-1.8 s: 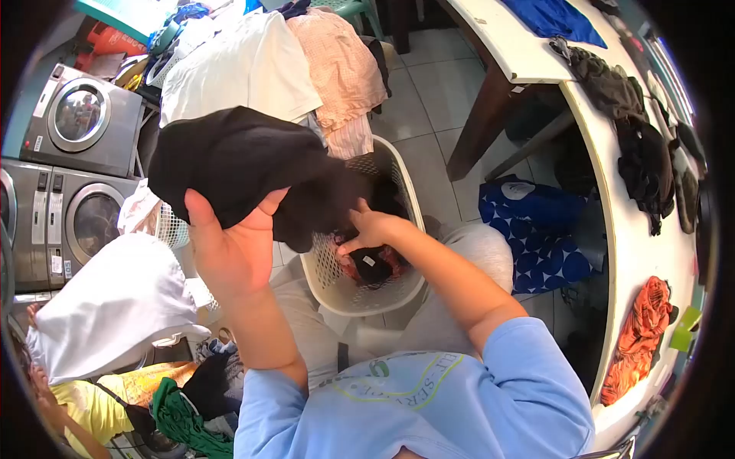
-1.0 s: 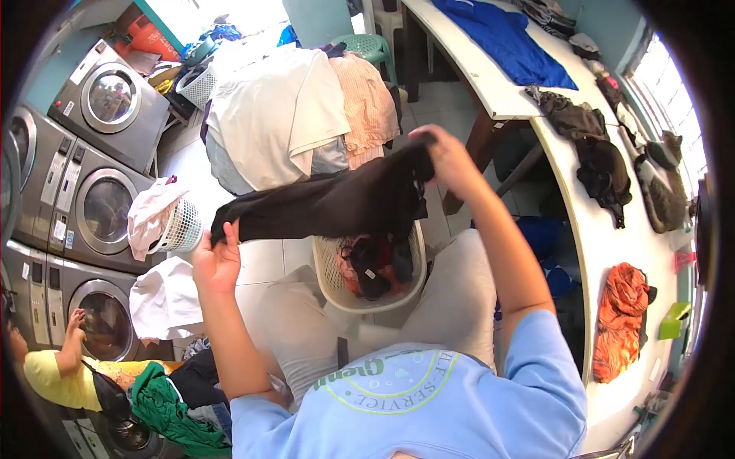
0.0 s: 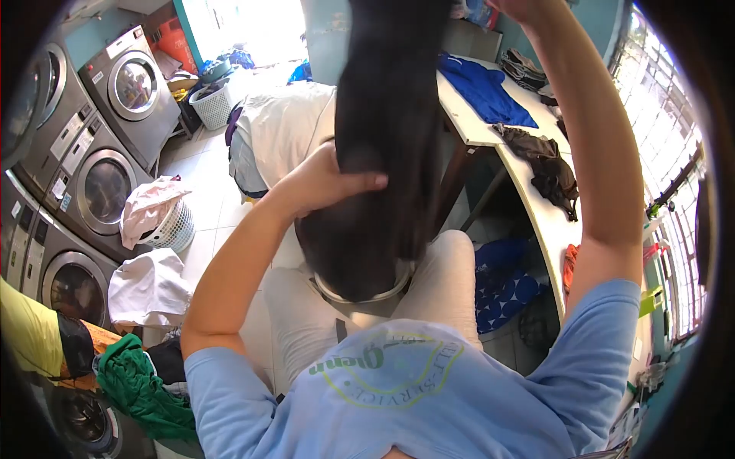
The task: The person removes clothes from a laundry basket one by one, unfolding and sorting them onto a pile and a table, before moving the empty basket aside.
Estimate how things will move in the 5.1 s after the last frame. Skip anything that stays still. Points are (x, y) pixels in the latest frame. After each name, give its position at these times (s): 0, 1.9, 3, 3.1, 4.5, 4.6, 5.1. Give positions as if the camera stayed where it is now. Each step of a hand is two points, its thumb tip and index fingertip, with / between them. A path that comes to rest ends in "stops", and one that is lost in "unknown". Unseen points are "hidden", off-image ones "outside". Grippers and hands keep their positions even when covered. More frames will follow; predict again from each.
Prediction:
black shirt: (381, 155) (307, 115) (325, 143) (326, 142) (336, 129) stops
maroon garment: hidden hidden (376, 229) (376, 229) (376, 229) (372, 235) (355, 188)
light pink garment: hidden hidden (349, 246) (349, 246) (349, 246) (359, 261) (373, 188)
coral patterned garment: (338, 276) (338, 276) (338, 276) (338, 276) (338, 276) (338, 276) (351, 288)
left hand: (370, 177)/(362, 160) (204, 50)/(208, 48) (323, 194)/(315, 197) (322, 193)/(317, 197) (361, 261)/(358, 250) (362, 251)/(360, 246) (341, 196)/(340, 197)
right hand: outside (386, 4)/(373, 13) (390, 205)/(394, 201) (392, 205)/(395, 201) (394, 200)/(396, 199) (394, 201)/(396, 199) (369, 211)/(362, 197)

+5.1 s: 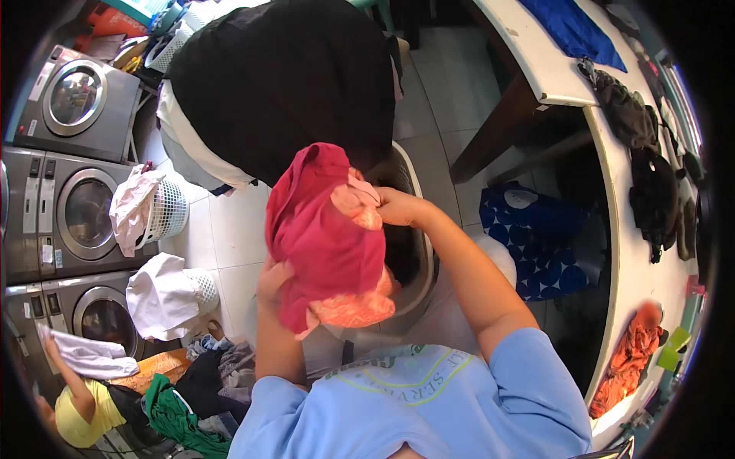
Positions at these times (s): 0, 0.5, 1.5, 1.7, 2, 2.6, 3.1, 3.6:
maroon garment: (319, 229) (318, 225) (621, 129) stops
light pink garment: (361, 193) (381, 192) (389, 149) (362, 142) (314, 241) (313, 248) (301, 199) (290, 201)
coral patterned garment: (354, 305) (378, 254) (374, 230) (356, 220) (404, 180) (418, 180) (395, 206) (440, 173)
left hand: (300, 243)/(303, 227) (322, 209)/(328, 203) (331, 213)/(325, 192) (293, 215)/(306, 202) (261, 215)/(282, 195) (253, 235)/(289, 201) (314, 217)/(314, 194) (193, 247)/(196, 228)
right hand: (361, 222)/(351, 188) (389, 206)/(387, 194) (449, 144)/(419, 137) (433, 135)/(402, 130) (430, 148)/(398, 144) (416, 159)/(369, 180) (417, 171)/(376, 173) (462, 131)/(431, 122)

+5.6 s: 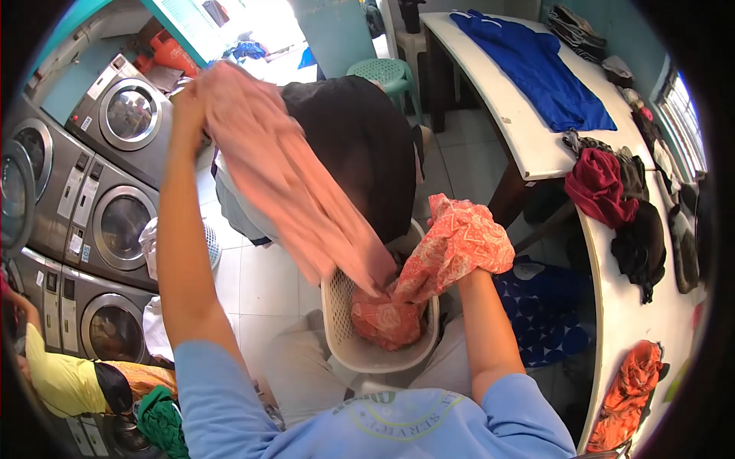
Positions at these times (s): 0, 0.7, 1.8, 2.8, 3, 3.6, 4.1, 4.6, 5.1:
coral patterned garment: (450, 247) (444, 251) (331, 275) (301, 412) (363, 444) (308, 344) (249, 397) (273, 426) (277, 191)
left hand: (216, 90)/(208, 88) (410, 306)/(411, 302) (187, 345)/(205, 314) outside outside (296, 422)/(252, 411) (280, 439)/(264, 406) (202, 390)/(212, 343) (221, 110)/(204, 89)
right hand: (433, 212)/(434, 223) (435, 215)/(433, 210) (424, 223)/(394, 223) unknown

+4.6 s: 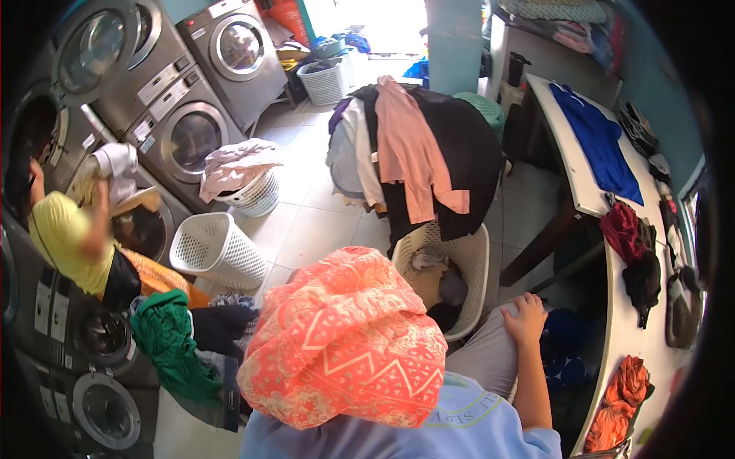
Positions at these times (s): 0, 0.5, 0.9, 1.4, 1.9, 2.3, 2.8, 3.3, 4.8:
coral patterned garment: (345, 341) (410, 152) (411, 161) stops
gray bra: (452, 285) (452, 285) (452, 285) (452, 285) (455, 280) (459, 274) (482, 239) (504, 227) (668, 256)
black bra: (443, 314) (443, 314) (443, 314) (443, 314) (443, 314) (443, 314) (443, 314) (448, 312) (393, 305)
left hand: (366, 244)/(377, 216) (431, 76)/(414, 55) (435, 289)/(429, 275) (445, 312)/(437, 311) (455, 286)/(444, 281) (456, 272)/(458, 275) (463, 254)/(463, 244) (447, 311)/(443, 301) (372, 300)/(370, 288)
right hand: (508, 309)/(519, 300) (522, 287)/(527, 293) (517, 284)/(523, 291) (514, 284)/(520, 289) (523, 287)/(527, 288) (516, 284)/(525, 289) (487, 235)/(491, 234) (507, 230)/(517, 227) (693, 272)/(690, 259)

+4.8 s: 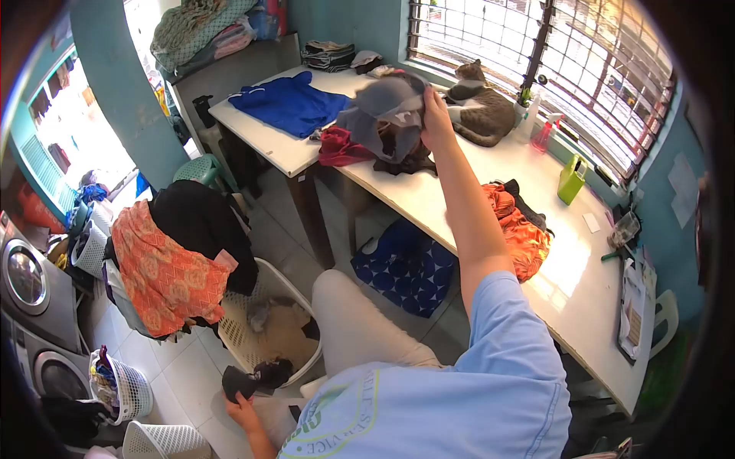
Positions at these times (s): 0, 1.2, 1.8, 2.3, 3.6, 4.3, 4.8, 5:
gray bra: (387, 115) (394, 133) (319, 128) (338, 133) stops
black bra: (253, 379) (257, 373) (259, 374) (258, 352) (284, 355) (312, 129) (379, 126) (378, 125)
left hand: (236, 391)/(228, 385) (246, 385)/(235, 377) (245, 385)/(235, 377) (253, 363)/(236, 343) (293, 344)/(283, 326) (267, 372)/(265, 369) (258, 403)/(223, 389) (250, 384)/(226, 377)
right hand: (427, 91)/(416, 89) (384, 49)/(368, 59) (336, 49)/(322, 53) (292, 189)/(300, 210) (283, 353)/(276, 353) (332, 110)/(330, 111) (393, 116)/(391, 103) (309, 133)/(304, 121)

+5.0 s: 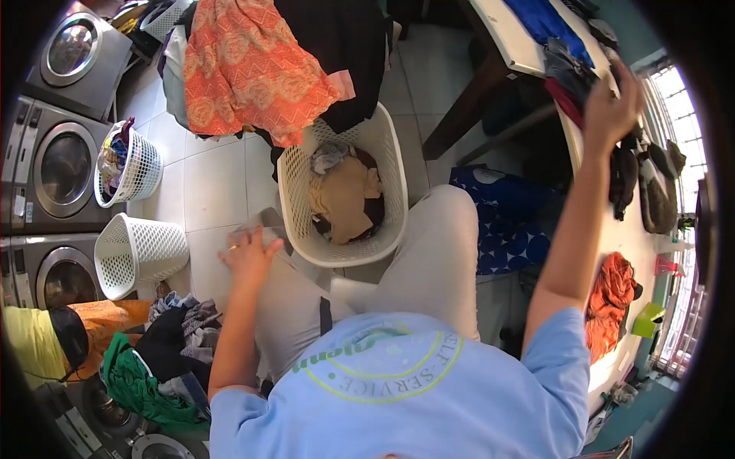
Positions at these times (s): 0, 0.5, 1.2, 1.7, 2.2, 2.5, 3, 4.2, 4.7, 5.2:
small light gray garment: (328, 157) (332, 152) (377, 154) (385, 149) (395, 127) (436, 159) (545, 226) hidden hidden hidden
beige garment: (345, 199) (345, 199) (345, 199) (348, 185) (360, 203) (344, 246) (326, 263) (375, 378) (389, 347) (326, 372)
left hand: (284, 252)/(259, 228) (339, 175)/(332, 167) (352, 125)/(356, 135) (349, 201)/(341, 203) (340, 211)/(344, 213) (292, 252)/(290, 245) (276, 264)/(269, 256) (383, 350)/(366, 282) (118, 285)/(136, 292) (187, 360)/(212, 337)
right hand: (601, 75)/(609, 61) (393, 109)/(390, 104) (371, 150)/(372, 135) (386, 144)/(389, 132) (401, 121)/(398, 110) (441, 126)/(439, 122) (555, 153)/(545, 134) outside unknown

